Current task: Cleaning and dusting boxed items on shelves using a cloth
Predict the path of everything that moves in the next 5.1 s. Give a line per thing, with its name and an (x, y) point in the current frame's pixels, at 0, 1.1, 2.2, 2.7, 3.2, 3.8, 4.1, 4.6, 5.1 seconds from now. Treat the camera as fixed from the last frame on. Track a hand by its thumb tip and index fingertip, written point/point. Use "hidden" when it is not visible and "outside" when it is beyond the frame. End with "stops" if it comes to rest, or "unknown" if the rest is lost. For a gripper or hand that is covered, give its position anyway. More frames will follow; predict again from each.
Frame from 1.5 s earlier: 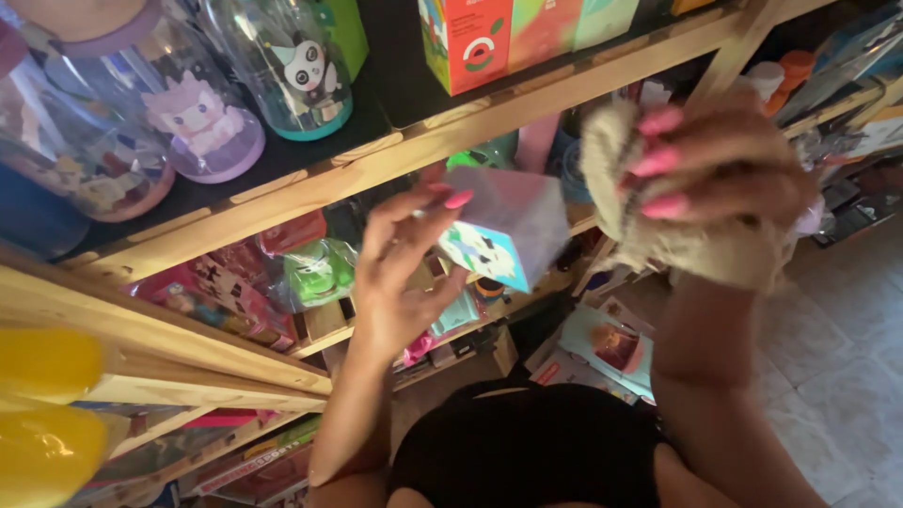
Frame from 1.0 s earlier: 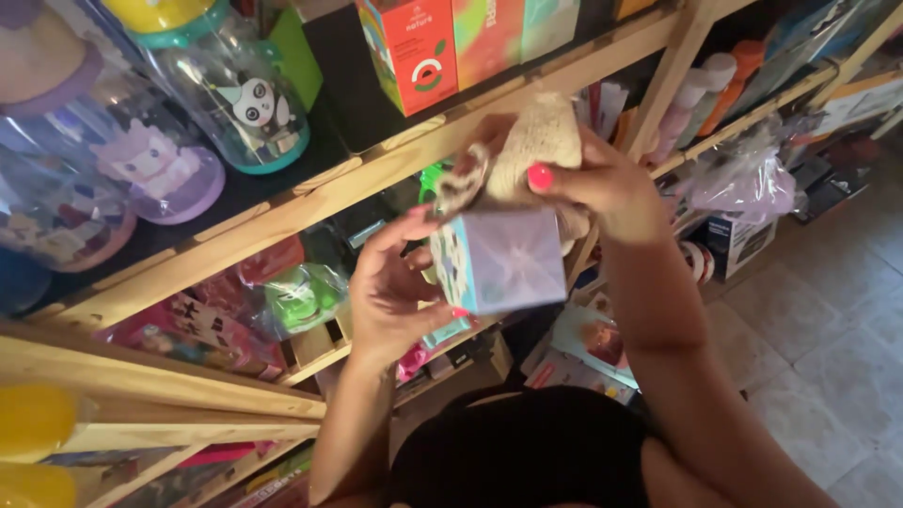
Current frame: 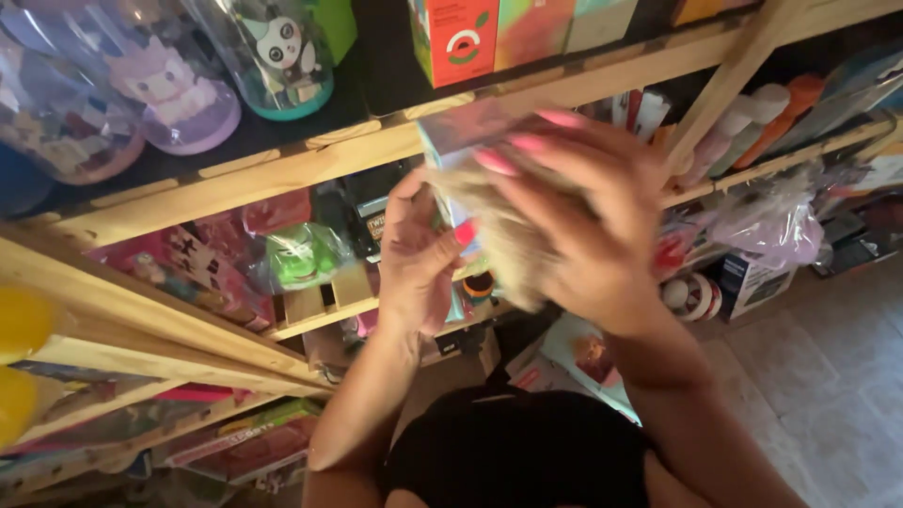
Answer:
lavender perfume box: (463, 167) (461, 280) outside hidden hidden outside outside outside outside
beige dusting cloth: (511, 226) (494, 411) outside hidden outside outside outside outside outside
left hand: (469, 235)/(429, 165) (424, 321)/(430, 249) outside unknown
right hand: (479, 181)/(511, 154) (491, 437)/(521, 338) outside unknown

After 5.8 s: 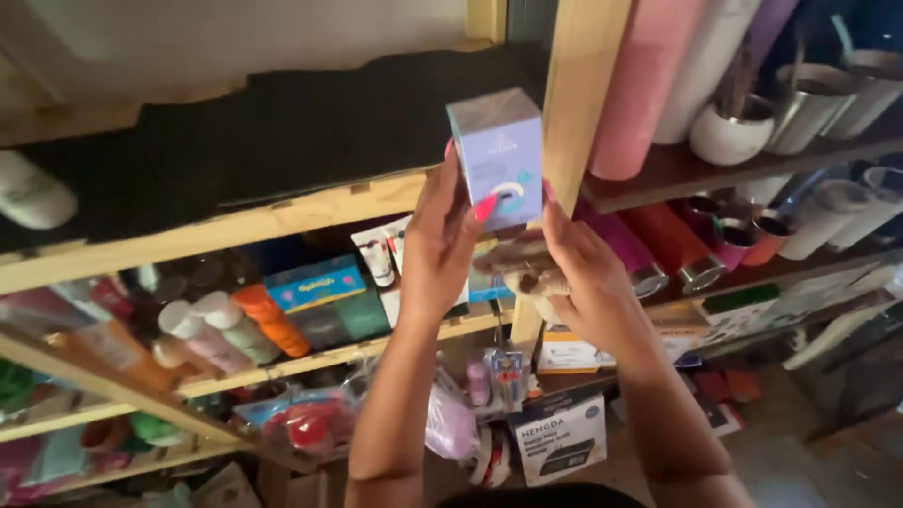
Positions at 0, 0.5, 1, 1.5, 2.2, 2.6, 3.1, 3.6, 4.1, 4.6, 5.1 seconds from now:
lavender perfume box: (498, 159) (508, 109) (503, 112) (505, 107) (505, 107) (505, 107) hidden hidden hidden hidden hidden
beige dusting cloth: (522, 271) (506, 203) (513, 219) (515, 212) (515, 255) (467, 346) outside hidden hidden hidden hidden
left hand: (481, 207)/(451, 150) (487, 142)/(461, 79) (465, 158)/(467, 99) (464, 174)/(471, 109) (474, 277)/(443, 226) (431, 410)/(371, 374) outside unknown
right hand: (530, 275)/(538, 204) (541, 222)/(525, 145) (540, 241)/(514, 151) (534, 222)/(516, 147) (537, 268)/(519, 203) (469, 354)/(453, 292) outside unknown

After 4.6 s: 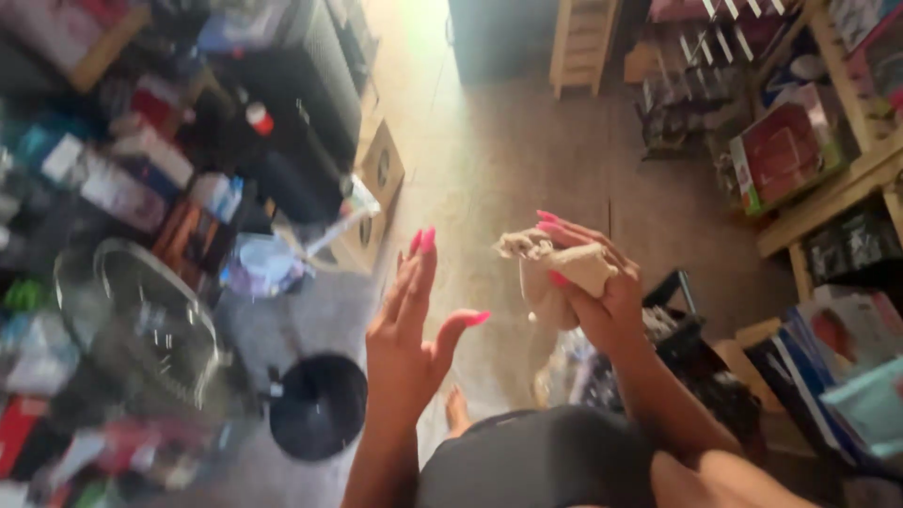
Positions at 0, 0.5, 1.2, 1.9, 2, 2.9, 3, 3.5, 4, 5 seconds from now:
beige dusting cloth: (562, 275) (535, 124) outside outside outside outside outside outside outside outside
left hand: (481, 309)/(431, 242) (453, 118)/(438, 57) outside outside outside outside outside outside outside outside
right hand: (557, 262)/(548, 226) (535, 116)/(538, 95) outside outside outside outside outside outside outside outside

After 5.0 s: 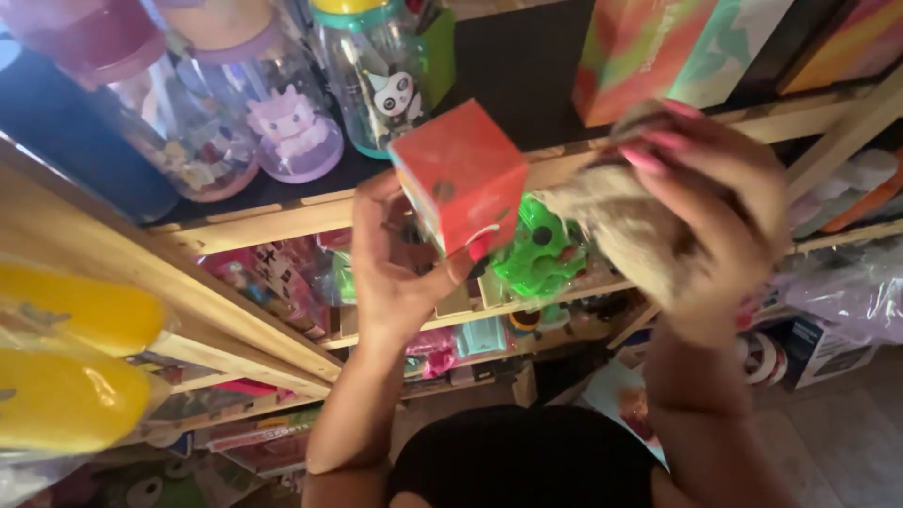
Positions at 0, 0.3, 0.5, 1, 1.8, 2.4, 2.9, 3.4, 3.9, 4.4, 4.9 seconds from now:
orange-red perfume box: (460, 181) (451, 122) (469, 154) (445, 166) (421, 208) (448, 190) (468, 211) (458, 207) (464, 225) (439, 205) (436, 205)
beige dusting cloth: (635, 219) (477, 207) (489, 273) (541, 269) (501, 237) (548, 278) (517, 212) (543, 307) (569, 264) (541, 335) (509, 322)
left hand: (469, 249)/(414, 173) (466, 259)/(443, 162) (412, 249)/(428, 154) (416, 204)/(443, 176) (378, 227)/(430, 194) (391, 254)/(408, 193) (438, 247)/(435, 187) (423, 250)/(441, 202) (435, 268)/(457, 221) (427, 267)/(407, 210) (370, 319)/(396, 217)
right hand: (590, 187)/(627, 155) (448, 188)/(463, 159) (483, 264)/(469, 232) (492, 322)/(452, 307) (511, 285)/(462, 195) (540, 275)/(557, 224) (490, 229)/(502, 176) (525, 306)/(527, 281) (558, 275)/(540, 213) (517, 343)/(512, 305) (482, 326)/(463, 310)

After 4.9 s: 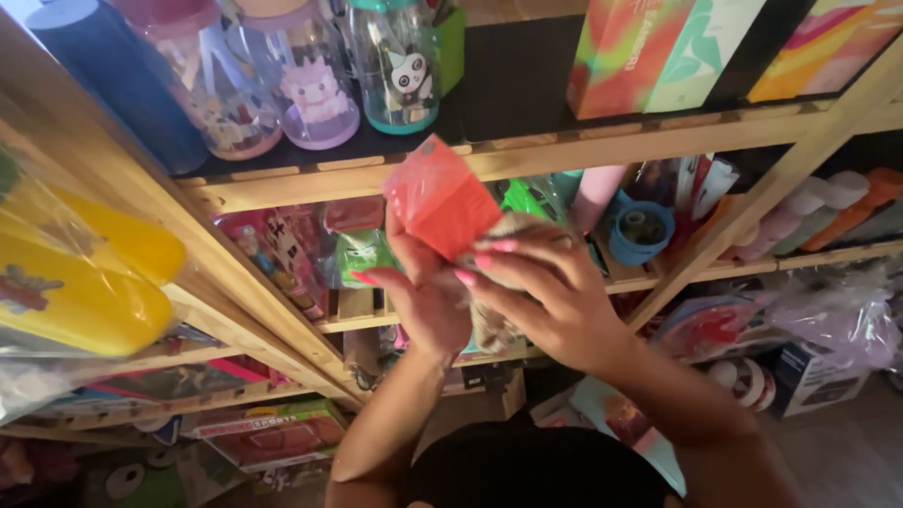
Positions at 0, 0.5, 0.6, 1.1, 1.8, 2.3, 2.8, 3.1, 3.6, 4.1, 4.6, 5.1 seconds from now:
orange-red perfume box: (442, 199) (481, 249) (467, 241) (437, 281) (612, 486) outside outside hidden hidden hidden outside outside
beige dusting cloth: (505, 282) (572, 260) (511, 258) (485, 376) outside outside hidden hidden hidden hidden outside outside
left hand: (379, 273)/(408, 189) (428, 240)/(490, 220) (429, 235)/(489, 222) (416, 289)/(457, 276) (561, 433)/(633, 454) outside unknown
right hand: (480, 287)/(464, 267) (532, 250)/(546, 221) (485, 252)/(485, 230) (459, 421)/(477, 350) outside outside unknown

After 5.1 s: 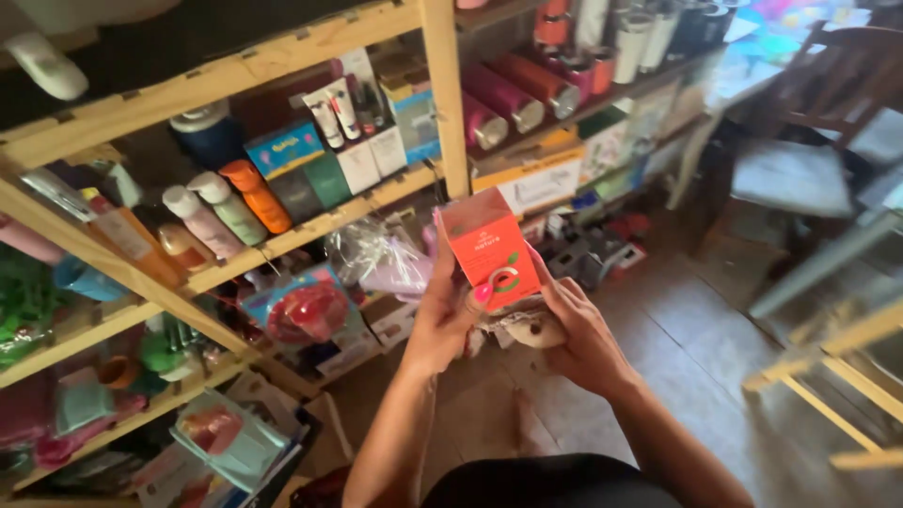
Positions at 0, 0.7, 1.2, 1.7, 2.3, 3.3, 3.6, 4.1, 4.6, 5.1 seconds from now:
orange-red perfume box: (488, 251) (407, 18) outside outside outside hidden hidden hidden hidden hidden
beige dusting cloth: (519, 326) (446, 96) outside outside (425, 3) (399, 78) (342, 153) (279, 390) outside outside
left hand: (489, 290)/(448, 223) (422, 59)/(376, 2) outside outside outside (352, 112)/(306, 74) (319, 213)/(251, 199) outside outside unknown
right hand: (540, 338)/(535, 258) (449, 104)/(441, 44) (416, 15)/outside outside (421, 5)/outside (387, 76)/(388, 55) (337, 158)/(325, 136) (260, 409)/(236, 379) outside outside

